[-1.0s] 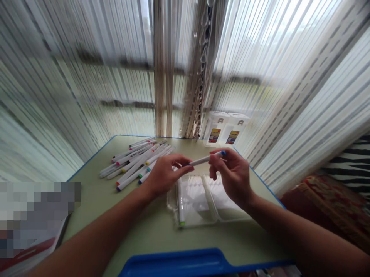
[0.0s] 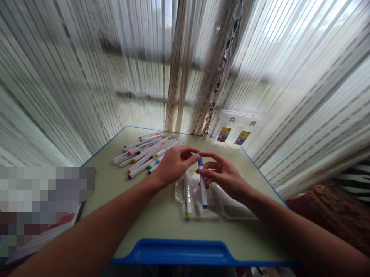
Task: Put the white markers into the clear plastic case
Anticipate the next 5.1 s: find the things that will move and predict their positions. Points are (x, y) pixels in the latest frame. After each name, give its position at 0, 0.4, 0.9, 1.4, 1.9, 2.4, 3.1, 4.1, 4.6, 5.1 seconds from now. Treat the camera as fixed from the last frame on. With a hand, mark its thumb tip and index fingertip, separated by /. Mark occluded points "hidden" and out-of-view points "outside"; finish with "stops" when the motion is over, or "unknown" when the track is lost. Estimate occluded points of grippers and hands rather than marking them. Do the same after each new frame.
white marker with blue caps: (203, 183) (197, 193) (194, 195) stops
left hand: (200, 158)/(200, 153) (199, 165)/(199, 163) (196, 167)/(197, 165) (194, 169)/(197, 167) (193, 171)/(197, 168) (186, 163)/(190, 163) (185, 164)/(188, 165) (185, 164)/(189, 164) (181, 142)/(184, 141) (155, 131)/(153, 127)
right hand: (201, 173)/(198, 157) (196, 181)/(195, 166) (195, 185)/(194, 168) (196, 197)/(194, 172) (196, 206)/(190, 185) (196, 180)/(192, 173) (195, 192)/(189, 174) (189, 180)/(185, 169) (198, 174)/(193, 162) (200, 176)/(194, 162)

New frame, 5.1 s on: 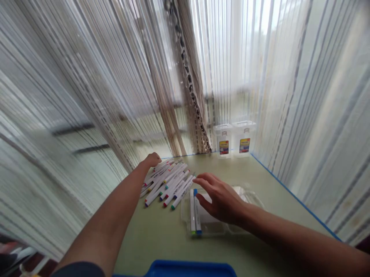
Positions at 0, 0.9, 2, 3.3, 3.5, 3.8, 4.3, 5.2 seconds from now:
white marker with pale grey caps: hidden (161, 154) (205, 180) (201, 175) (200, 175) (203, 174) (206, 180) (208, 185)
left hand: (165, 160)/(163, 157) (164, 158)/(163, 155) (206, 182)/(213, 183) (194, 172)/(195, 163) (192, 170)/(195, 167) (189, 170)/(196, 170) (194, 182)/(199, 177) (198, 190)/(202, 182)
right hand: (199, 196)/(192, 183) (199, 199)/(191, 186) (210, 165)/(212, 163) (202, 179)/(204, 187) (204, 177)/(203, 184) (206, 175)/(206, 183) (210, 178)/(211, 188) (213, 182)/(214, 191)

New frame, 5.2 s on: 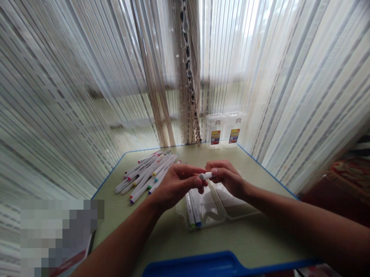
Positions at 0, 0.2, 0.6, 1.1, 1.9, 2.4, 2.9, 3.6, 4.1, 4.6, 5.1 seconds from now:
white marker with pale grey caps: (209, 175) (209, 175) (207, 176) (201, 170) (202, 172) (200, 172) stops
left hand: (201, 181)/(205, 172) (200, 182)/(203, 174) (198, 180)/(200, 176) (189, 169)/(192, 166) (190, 174)/(193, 169) (189, 166)/(191, 169) (190, 167)/(190, 164) (189, 165)/(189, 167) (190, 167)/(189, 165) (193, 171)/(189, 168) (193, 167)/(187, 170)
right hand: (212, 172)/(213, 181) (211, 173)/(213, 181) (208, 173)/(212, 181) (203, 170)/(206, 179) (204, 173)/(208, 182) (202, 171)/(206, 179) (201, 167)/(205, 176) (201, 168)/(207, 176) (201, 166)/(208, 175) (201, 168)/(208, 176) (200, 171)/(205, 177)

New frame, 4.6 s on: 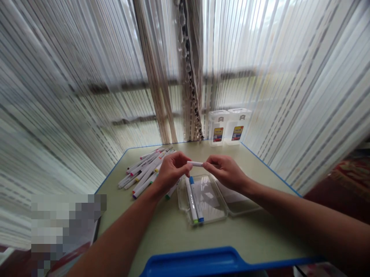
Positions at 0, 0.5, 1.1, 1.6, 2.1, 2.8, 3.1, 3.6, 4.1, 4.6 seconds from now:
white marker with pale grey caps: (202, 165) (201, 166) (202, 165) (201, 168) (201, 164) (201, 165) (202, 164) (204, 169) (205, 171) (208, 175)
left hand: (195, 167)/(191, 165) (195, 164)/(188, 167) (193, 163)/(195, 162) (195, 163)/(192, 168) (193, 163)/(196, 159) (191, 160)/(196, 162) (190, 163)/(196, 160) (194, 169)/(203, 164) (196, 171)/(205, 167) (202, 177)/(210, 171)
right hand: (203, 165)/(210, 173) (202, 167)/(207, 174) (203, 165)/(211, 173) (201, 169)/(206, 175) (202, 164)/(205, 172) (202, 166)/(209, 175) (202, 165)/(205, 173) (206, 169)/(208, 180) (207, 172)/(208, 183) (209, 174)/(210, 185)

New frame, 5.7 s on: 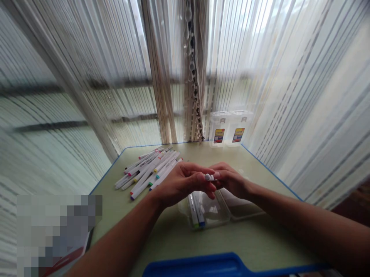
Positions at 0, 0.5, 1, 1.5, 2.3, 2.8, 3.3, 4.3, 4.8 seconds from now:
white marker with pale grey caps: (212, 178) (211, 179) (210, 180) (210, 180) (207, 173) (208, 168) (210, 173) stops
left hand: (205, 177)/(214, 175) (206, 187)/(213, 177) (206, 186)/(210, 178) (202, 173)/(210, 178) (201, 169)/(202, 172) (198, 162)/(205, 160) (202, 171)/(210, 166) (203, 173)/(203, 171) (202, 173)/(205, 169)
right hand: (213, 176)/(212, 186) (212, 177)/(210, 187) (211, 178)/(211, 188) (212, 177)/(213, 187) (207, 173)/(209, 185) (209, 167)/(210, 181) stops

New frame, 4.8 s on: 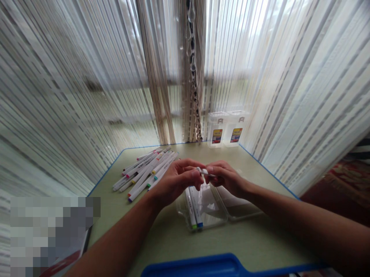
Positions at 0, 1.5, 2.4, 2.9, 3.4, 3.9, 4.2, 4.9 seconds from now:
left hand: (199, 174)/(203, 170) (197, 170)/(198, 166) (193, 166)/(198, 166) (193, 167)/(198, 166) (197, 170)/(199, 169) stops

